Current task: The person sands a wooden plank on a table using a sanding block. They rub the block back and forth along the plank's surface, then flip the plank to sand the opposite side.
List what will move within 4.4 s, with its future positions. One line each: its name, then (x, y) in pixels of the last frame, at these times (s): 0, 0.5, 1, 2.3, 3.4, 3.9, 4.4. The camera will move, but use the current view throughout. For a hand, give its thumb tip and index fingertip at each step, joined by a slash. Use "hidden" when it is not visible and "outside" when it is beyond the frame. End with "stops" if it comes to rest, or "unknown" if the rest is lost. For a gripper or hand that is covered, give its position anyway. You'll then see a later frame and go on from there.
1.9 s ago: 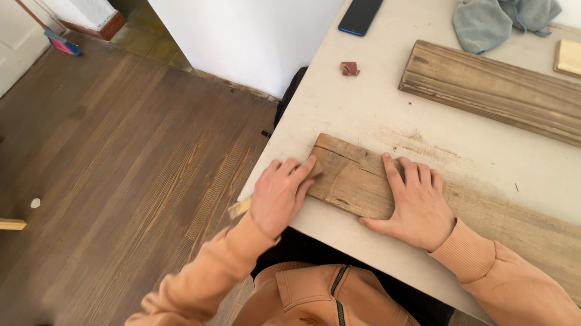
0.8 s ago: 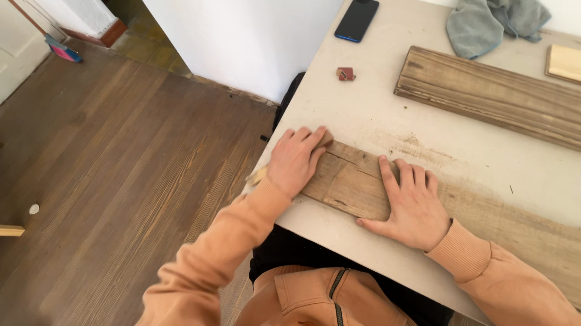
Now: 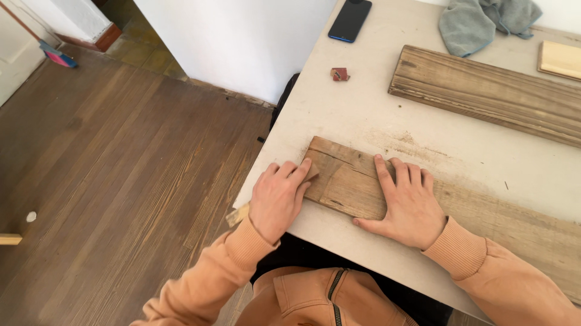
weathered wooden plank with cracked end: (458, 207) (456, 208) (466, 199) (490, 201) (491, 202) (496, 202) (505, 214)
wooden sanding block with sandpaper: (272, 195) (273, 192) (303, 184) (323, 182) (327, 170) (336, 188) (321, 179)
left hand: (307, 182)/(310, 163) (306, 178)/(309, 160) (342, 177)/(346, 158) (362, 184)/(370, 166) (364, 168)/(371, 151) (372, 194)/(384, 176) (359, 179)/(367, 159)
right hand: (356, 223)/(376, 156) (355, 223)/(375, 156) (358, 204)/(385, 146) (394, 212)/(413, 150) (393, 212)/(412, 150) (392, 213)/(411, 150) (392, 222)/(408, 155)

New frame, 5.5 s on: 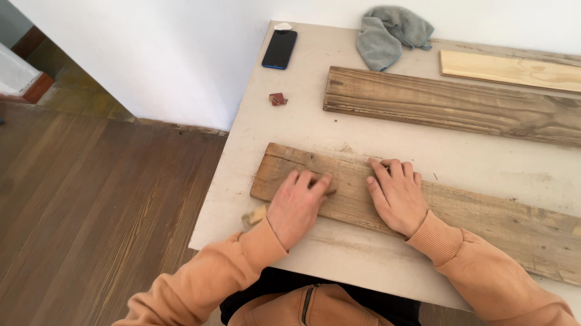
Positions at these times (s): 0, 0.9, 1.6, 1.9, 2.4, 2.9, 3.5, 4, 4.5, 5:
weathered wooden plank with cracked end: (447, 206) (464, 210) (470, 213) (467, 213) (466, 213) (467, 212) (467, 211) (468, 208) (466, 211) (460, 212)
wooden sanding block with sandpaper: (289, 203) (323, 183) (335, 168) (319, 194) (322, 190) (321, 193) (325, 193) (329, 192) (329, 197) (309, 204)
left hand: (323, 199)/(328, 179) (359, 186)/(367, 175) (369, 171)/(376, 154) (356, 198)/(366, 181) (359, 191)/(368, 173) (359, 197)/(369, 180) (361, 196)/(371, 179) (368, 197)/(377, 180) (368, 200)/(374, 184) (347, 208)/(356, 190)
right hand: (370, 180)/(370, 163) (388, 191)/(398, 171) (393, 197)/(396, 174) (391, 195)/(396, 174) (391, 195)/(396, 173) (391, 195)/(397, 173) (392, 194)/(397, 173) (391, 193)/(397, 171) (390, 195)/(395, 172) (361, 243)/(370, 174)

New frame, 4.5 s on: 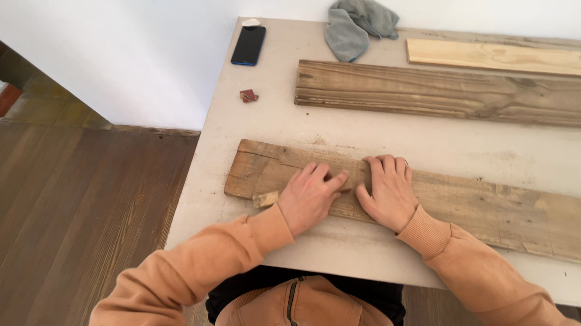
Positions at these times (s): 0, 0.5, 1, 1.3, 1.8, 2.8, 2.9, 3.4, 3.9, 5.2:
weathered wooden plank with cracked end: (433, 197) (425, 198) (410, 189) (397, 185) (424, 184) stops
wooden sanding block with sandpaper: (301, 193) (281, 202) (221, 222) (221, 188) (198, 171) (178, 176) (192, 179) (235, 173) (206, 169) (218, 169)
left hand: (339, 193)/(344, 177) (319, 203)/(326, 184) (256, 213)/(257, 192) (238, 177)/(252, 159) (226, 158)/(229, 135) (201, 167)/(218, 130) (222, 160)/(235, 136) (261, 175)/(283, 143) (244, 167)/(258, 134) (260, 164)/(272, 138)
right hand: (361, 187)/(366, 164) (335, 236)/(340, 168) (343, 228)/(339, 169) (356, 186)/(344, 165) (335, 181)/(359, 169) (334, 178)/(358, 166) (333, 178)/(358, 166) (331, 179)/(357, 165) (332, 179)/(357, 166) (332, 181)/(351, 168)

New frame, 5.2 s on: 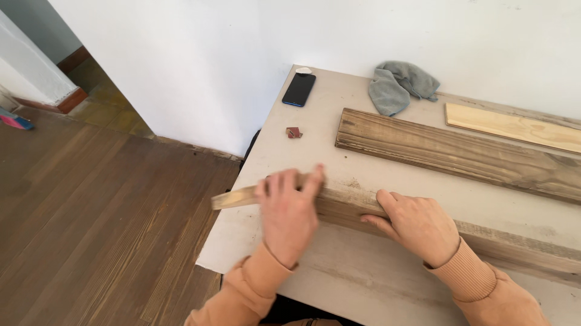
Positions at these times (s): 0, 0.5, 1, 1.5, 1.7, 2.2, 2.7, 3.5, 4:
wooden sanding block with sandpaper: (268, 191) (285, 192) (258, 191) (282, 192) (279, 192) (280, 199) (281, 198) (280, 208) (284, 197)
left hand: (305, 193)/(321, 171) (317, 202)/(339, 182) (291, 191)/(306, 166) (314, 193)/(331, 172) (311, 190)/(327, 169) (314, 198)/(329, 180) (314, 188)/(326, 174) (307, 191)/(327, 178) (307, 188)/(333, 172)

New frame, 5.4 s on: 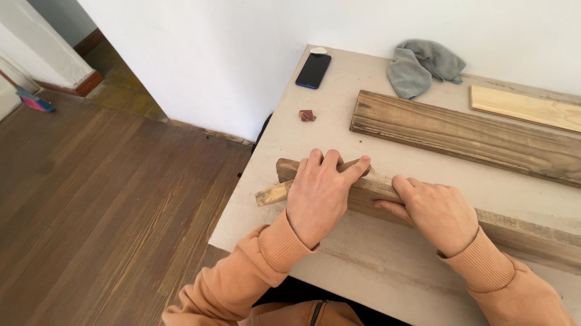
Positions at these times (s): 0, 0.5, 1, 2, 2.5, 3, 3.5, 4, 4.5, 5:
weathered wooden plank with cracked end: (483, 226) (487, 225) (514, 228) (485, 230) (495, 227) (459, 218) (455, 214) (449, 216) (450, 215) (457, 215)
wooden sanding block with sandpaper: (313, 182) (361, 154) (428, 193) (429, 193) (443, 196) (403, 206) (368, 184) (361, 185) (388, 202) (408, 211)
left hand: (337, 176)/(366, 158) (375, 129)/(383, 83) (429, 156)/(445, 137) (341, 200)/(311, 176) (332, 192)/(310, 168) (329, 196)/(303, 170) (325, 192)/(305, 165) (325, 190)/(304, 166) (327, 190)/(304, 165) (331, 191)/(301, 163)
right hand: (378, 207)/(411, 197) (380, 202)/(394, 184) (452, 154)/(408, 152) (400, 186)/(366, 166) (397, 189)/(374, 172) (356, 187)/(347, 172) (325, 164)/(315, 150) (321, 168)/(310, 152) (345, 180)/(335, 164) (372, 190)/(358, 165)

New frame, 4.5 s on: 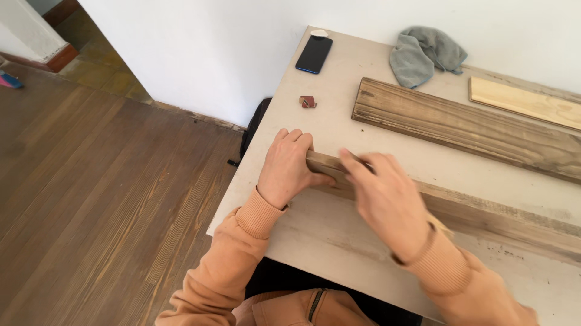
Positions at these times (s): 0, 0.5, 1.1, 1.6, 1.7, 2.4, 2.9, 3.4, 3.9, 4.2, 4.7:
weathered wooden plank with cracked end: (456, 210) (463, 211) (485, 216) (493, 220) (497, 222) (495, 220) stops
wooden sanding block with sandpaper: (398, 197) (419, 208) (436, 205) (432, 202) (448, 219) (424, 202) (459, 234) (444, 217) (431, 194) (434, 206) (432, 205)
left hand: (330, 183)/(307, 157) (334, 184)/(304, 155) (367, 195)/(345, 168) (358, 197)/(346, 167) (361, 197)/(345, 169) (368, 194)/(342, 169) (368, 196)/(341, 171) (365, 194)/(345, 167) stops
right hand: (354, 174)/(343, 158) (382, 185)/(369, 160) (394, 180)/(382, 160) (392, 175)/(383, 156) (404, 188)/(391, 168) (383, 169)/(378, 149) (413, 198)/(405, 174) (399, 182)/(392, 164) (386, 170)/(375, 152) (391, 173)/(380, 158) (388, 181)/(373, 161)

